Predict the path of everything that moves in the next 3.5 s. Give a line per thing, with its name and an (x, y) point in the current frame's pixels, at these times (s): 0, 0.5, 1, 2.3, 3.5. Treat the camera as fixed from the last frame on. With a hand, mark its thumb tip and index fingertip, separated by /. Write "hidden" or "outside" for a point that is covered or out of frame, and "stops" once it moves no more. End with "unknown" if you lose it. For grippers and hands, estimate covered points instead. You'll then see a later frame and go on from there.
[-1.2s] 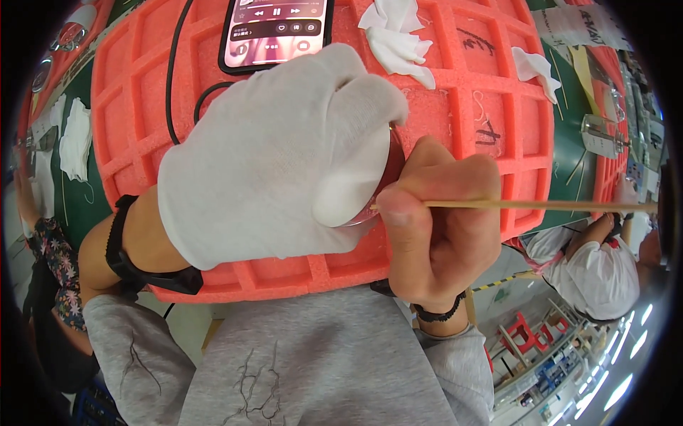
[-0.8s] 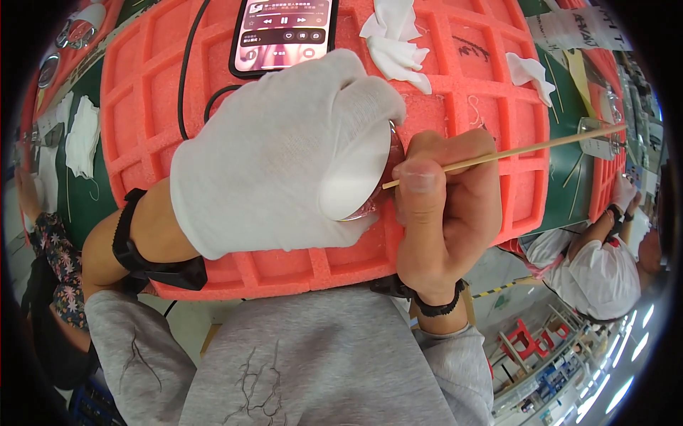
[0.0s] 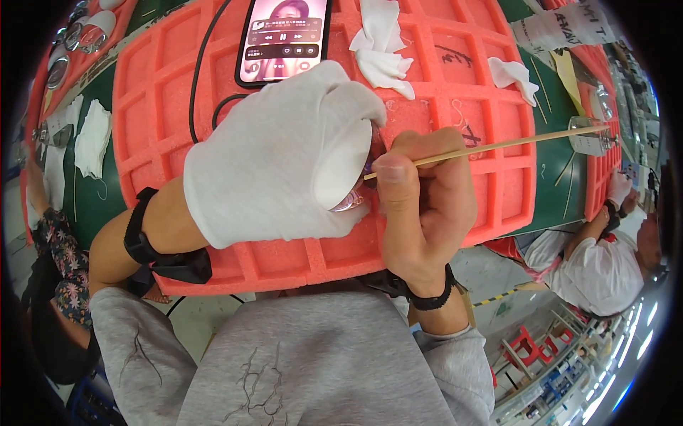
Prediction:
thin wooden stick: (486, 148) (493, 164) (407, 170) (369, 180) hidden
left hand: (342, 191)/(380, 124) (343, 194)/(377, 123) (348, 192)/(381, 102) (349, 200)/(398, 163) (340, 199)/(399, 176)
right hand: (365, 165)/(380, 167) (401, 177)/(392, 183) (432, 213)/(410, 201) (397, 193)/(394, 179) (384, 204)/(384, 186)

